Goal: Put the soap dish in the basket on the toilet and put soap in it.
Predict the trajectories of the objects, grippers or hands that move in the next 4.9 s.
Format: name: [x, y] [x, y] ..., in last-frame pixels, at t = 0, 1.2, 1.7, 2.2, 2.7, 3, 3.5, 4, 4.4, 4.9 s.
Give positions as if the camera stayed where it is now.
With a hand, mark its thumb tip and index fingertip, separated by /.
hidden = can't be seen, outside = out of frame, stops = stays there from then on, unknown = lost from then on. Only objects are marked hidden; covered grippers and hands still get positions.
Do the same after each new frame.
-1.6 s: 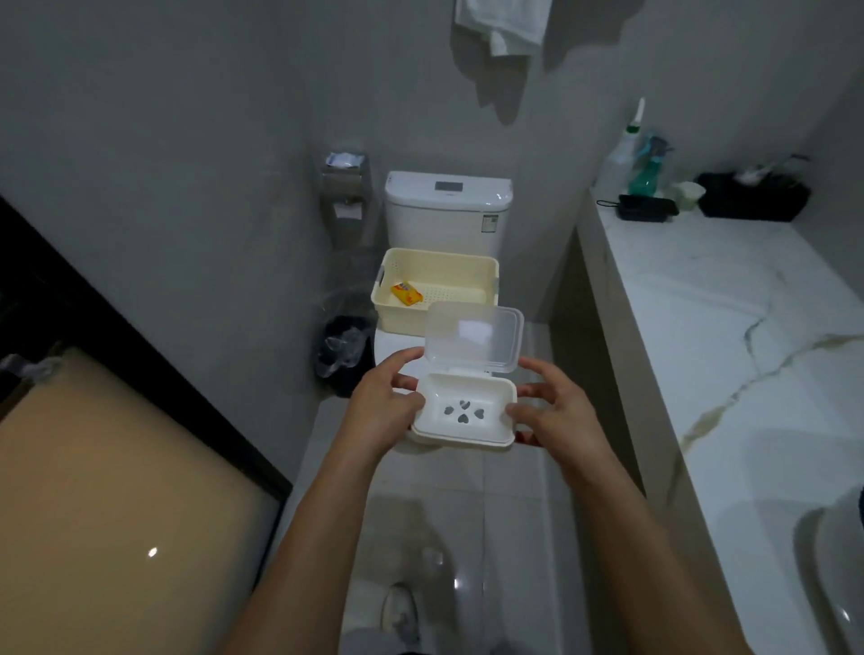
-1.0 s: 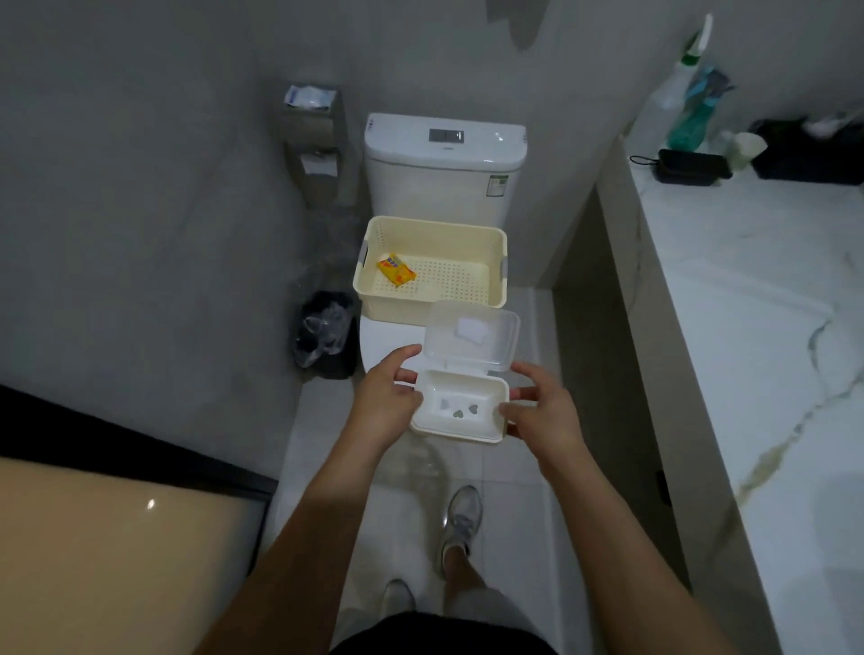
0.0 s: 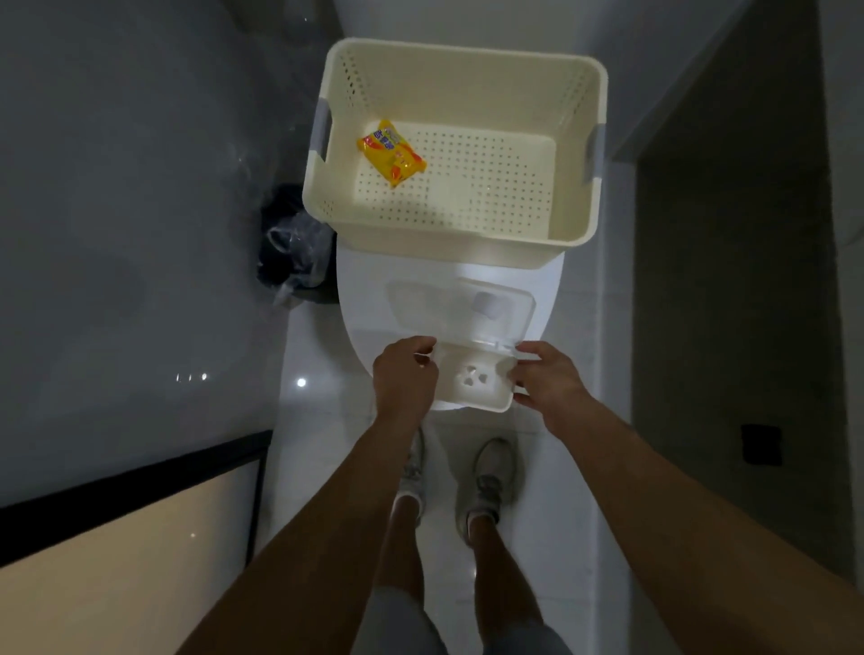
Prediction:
white soap dish with clear hinged lid: [473, 374] [464, 338] stops
soap bar in yellow wrapper: [391, 153] [391, 153] [391, 153] [402, 152] [427, 188] [445, 197] [482, 148] [531, 119] [512, 176] [484, 296]
left hand: [427, 362]/[432, 340] [413, 329]/[424, 308] [358, 231]/[365, 202] [398, 155]/[385, 132] [412, 161]/[397, 157] [430, 174]/[418, 174] [467, 101]/[462, 96] [505, 111]/[487, 134] [493, 163]/[480, 157] [451, 277]/[444, 277]
right hand: [508, 376]/[510, 350] [503, 341]/[505, 318] [592, 231]/[606, 201] [465, 185]/[464, 170] [447, 179]/[450, 163] [461, 192]/[461, 183] [495, 121]/[495, 133] [513, 133]/[520, 116] [541, 164]/[542, 161] [511, 299]/[515, 290]

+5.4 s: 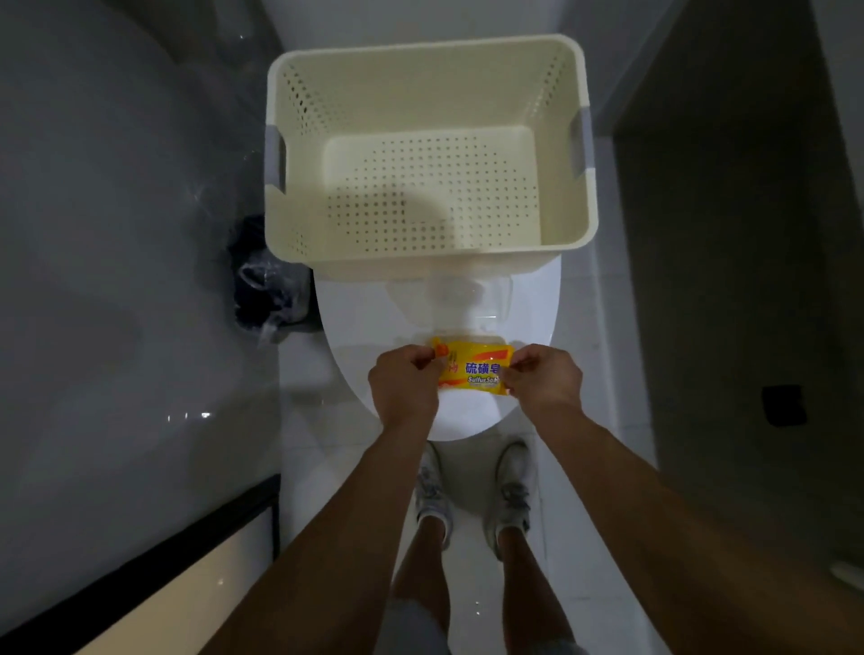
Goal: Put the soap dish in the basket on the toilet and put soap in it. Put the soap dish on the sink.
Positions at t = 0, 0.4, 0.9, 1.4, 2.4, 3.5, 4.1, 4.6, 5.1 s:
left hand: [445, 352]/[436, 349] [437, 343]/[433, 354] [431, 355]/[419, 343] [434, 362]/[423, 347] [426, 366]/[415, 347] unknown
right hand: [502, 373]/[506, 368] [505, 355]/[502, 354] [491, 362]/[512, 348] [503, 357]/[511, 351] [504, 368]/[514, 357] unknown

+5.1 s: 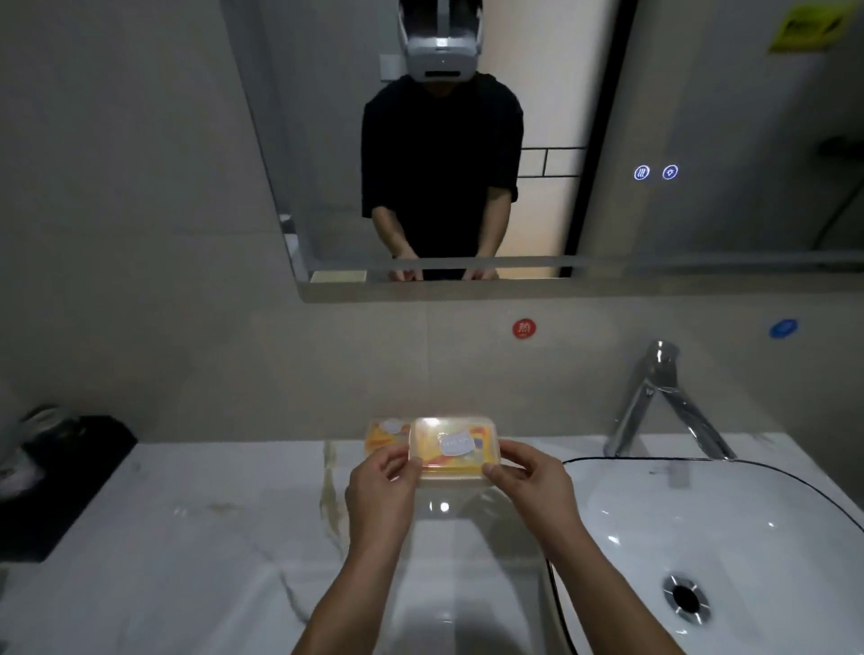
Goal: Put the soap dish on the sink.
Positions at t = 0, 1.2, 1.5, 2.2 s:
white soap dish with clear hinged lid: [454, 447] [458, 417] [457, 421] [459, 425]
soap bar in yellow wrapper: [454, 447] [458, 415] [457, 420] [459, 423]
left hand: [418, 457]/[418, 448] [435, 425]/[430, 408] [431, 435]/[433, 412] [429, 445]/[427, 414]
right hand: [487, 470]/[486, 445] [477, 433]/[480, 423] [476, 436]/[480, 425] [482, 447]/[485, 428]

